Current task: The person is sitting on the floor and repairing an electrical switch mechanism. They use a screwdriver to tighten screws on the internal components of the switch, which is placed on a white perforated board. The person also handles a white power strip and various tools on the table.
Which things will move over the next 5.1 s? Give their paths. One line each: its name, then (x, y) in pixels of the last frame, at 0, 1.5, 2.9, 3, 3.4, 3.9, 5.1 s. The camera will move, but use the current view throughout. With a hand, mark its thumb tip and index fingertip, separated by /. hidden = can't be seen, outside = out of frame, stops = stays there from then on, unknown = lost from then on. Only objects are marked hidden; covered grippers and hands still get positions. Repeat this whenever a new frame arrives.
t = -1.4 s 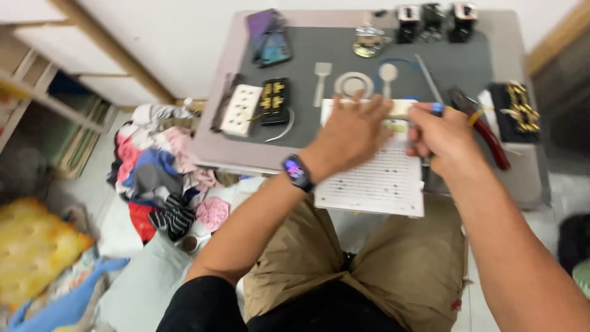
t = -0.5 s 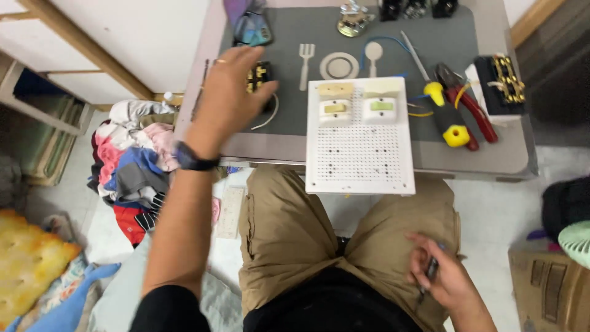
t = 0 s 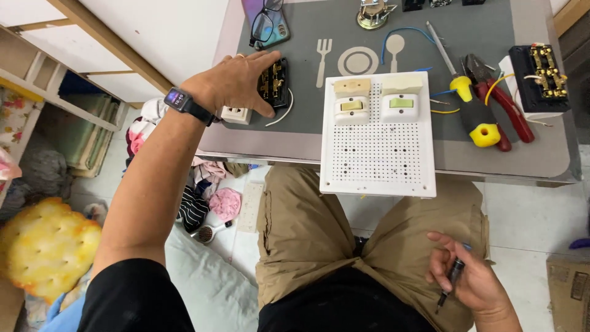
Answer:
black socket base with brass contacts: (273, 83) (325, 112) (301, 128) (301, 127) (300, 125) (292, 129) (306, 140)
small black screwdriver with blue cap: (454, 275) (429, 139) (364, 136) (363, 137) (362, 150) stops
left hand: (272, 115)/(280, 52) (321, 153)/(341, 63) (304, 164)/(306, 89) (309, 167)/(300, 87) (312, 162)/(289, 93) (302, 162)/(280, 91) (311, 178)/(290, 107)
right hand: (457, 243)/(429, 239) (383, 145)/(384, 153) (351, 139)/(368, 156) (351, 141)/(372, 156) (370, 151)/(369, 159) (358, 143)/(376, 158) (350, 155)/(366, 161)

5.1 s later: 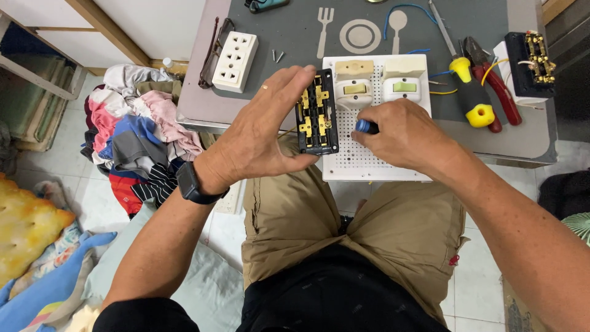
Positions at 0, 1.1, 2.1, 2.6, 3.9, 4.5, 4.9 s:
black socket base with brass contacts: (316, 113) (320, 137) (323, 137) (321, 138) (369, 131) (389, 119) (392, 115)
small black screwdriver with blue cap: (366, 127) (367, 115) (362, 126) (367, 126) (416, 154) (428, 144) (429, 144)
left hand: (317, 154)/(309, 71) (316, 176)/(292, 94) (319, 176)/(297, 89) (318, 174)/(292, 91) (363, 170)/(367, 90) (313, 158)/(297, 170) (348, 133)/(351, 137)
right hand: (353, 133)/(368, 141) (356, 129)/(391, 127) (345, 142)/(366, 146) (345, 140)/(368, 146) (378, 135)/(361, 125) (405, 114)/(396, 116) (408, 108)/(405, 118)

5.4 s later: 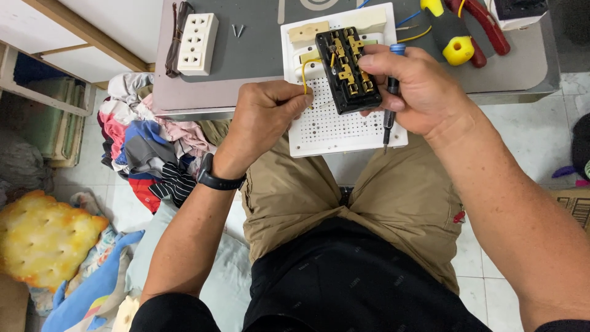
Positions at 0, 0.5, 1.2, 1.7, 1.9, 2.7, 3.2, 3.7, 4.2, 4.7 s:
black socket base with brass contacts: (348, 70) (346, 73) (341, 91) (310, 110) (300, 100) (296, 102) (297, 104) (298, 110) (301, 114) (313, 123)
small black screwdriver with blue cap: (391, 97) (387, 97) (386, 105) (354, 119) (365, 85) (323, 99) (328, 95) (325, 108) (322, 103) (451, 143)
left hand: (311, 100)/(315, 99) (316, 103)/(288, 126) (313, 108)/(300, 79) (330, 158)/(295, 65) (316, 147)/(296, 54) (311, 152)/(297, 56) (311, 153)/(299, 60) (311, 156)/(298, 68) (309, 167)/(298, 73) (325, 170)/(327, 95)
right hand: (362, 60)/(352, 66) (361, 64)/(353, 71) (348, 83)/(338, 74) (311, 106)/(305, 98) (334, 92)/(329, 66) (323, 107)/(331, 115) (326, 101)/(337, 117) (321, 121)/(345, 121) (331, 119)/(343, 119) (417, 138)/(429, 126)

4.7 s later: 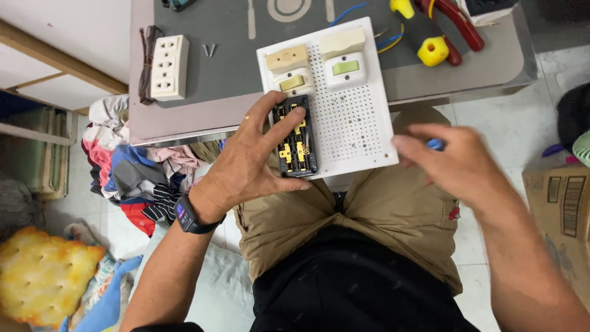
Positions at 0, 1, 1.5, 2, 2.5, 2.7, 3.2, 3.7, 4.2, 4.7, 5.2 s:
black socket base with brass contacts: (295, 136) (287, 78) (284, 81) (284, 81) (284, 81) (284, 81) (277, 79) (278, 82) (282, 87) (290, 95) (296, 97)
white perforated switch board: (328, 99) (315, 42) (312, 48) stops
small black screwdriver with blue cap: (434, 146) (391, 129) (469, 170) (417, 115) (410, 109) (333, 85) (311, 51) (314, 52) (316, 62) (324, 67) (336, 69)
left hand: (311, 186)/(301, 113) (301, 119)/(280, 57) (219, 51)/(213, 30) (217, 48)/(228, 34) (233, 60)/(233, 47) (243, 71)/(245, 54) (246, 67)/(249, 54) (250, 71)/(253, 58) (256, 76)/(254, 56) (256, 69)/(255, 53) (267, 69)/(267, 59)
right hand: (399, 144)/(411, 129) (383, 65)/(364, 83) (463, 140)/(447, 122) (387, 105)/(394, 83) (373, 96)/(382, 76) (306, 89)/(303, 64) (279, 60)/(288, 53) (278, 67)/(284, 37) (285, 90)/(293, 41) (295, 97)/(295, 47) (304, 93)/(306, 55)

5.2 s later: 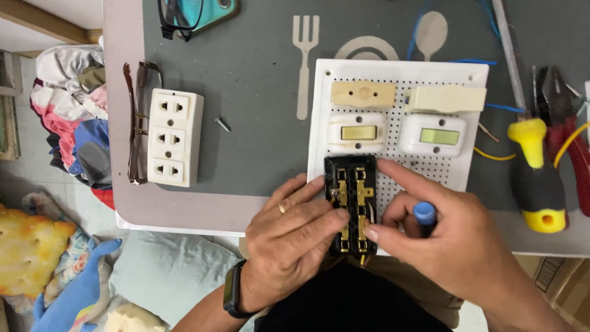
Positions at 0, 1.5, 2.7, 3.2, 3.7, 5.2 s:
black socket base with brass contacts: (351, 205) (351, 192) (336, 191) (340, 193) (347, 197) (346, 188)
small black screwdriver with blue cap: (424, 217) (419, 208) (407, 206) (410, 205) (416, 215) (419, 213)
left hand: (341, 224)/(346, 215) (348, 222)/(355, 211) (336, 207)/(338, 196) (340, 213)/(344, 204) (344, 219)/(350, 208) (388, 286)/(386, 283)
right hand: (372, 231)/(379, 163) (373, 234)/(384, 147) (360, 234)/(377, 160) (369, 235)/(371, 172) (365, 241)/(384, 171) (373, 241)/(378, 166)

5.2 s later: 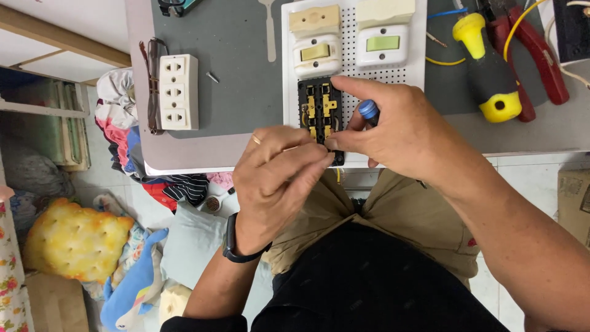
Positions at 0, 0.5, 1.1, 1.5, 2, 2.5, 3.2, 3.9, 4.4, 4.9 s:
black socket base with brass contacts: (320, 117) (320, 118) (322, 120) (318, 125) (315, 126) (316, 125) (315, 127) stops
small black screwdriver with blue cap: (371, 113) (368, 114) (367, 113) (370, 117) (436, 144) (382, 176) (368, 186) (363, 183) (361, 181) (369, 163)
left hand: (328, 157)/(325, 153) (340, 174)/(345, 161) (346, 171)/(343, 167) (338, 171)/(321, 141) (339, 169)/(322, 145) (336, 169)/(321, 143) (335, 168)/(318, 144) (337, 169)/(320, 144) (336, 172)/(322, 141) (333, 175)/(321, 147)
right hand: (329, 140)/(333, 82) (333, 141)/(332, 84) (334, 140)/(330, 82) (327, 145)/(328, 85) (470, 71)/(461, 61) (411, 173)/(407, 161) (376, 199)/(380, 194) (385, 188)/(378, 193) (360, 177)/(350, 166) (351, 168)/(406, 161)

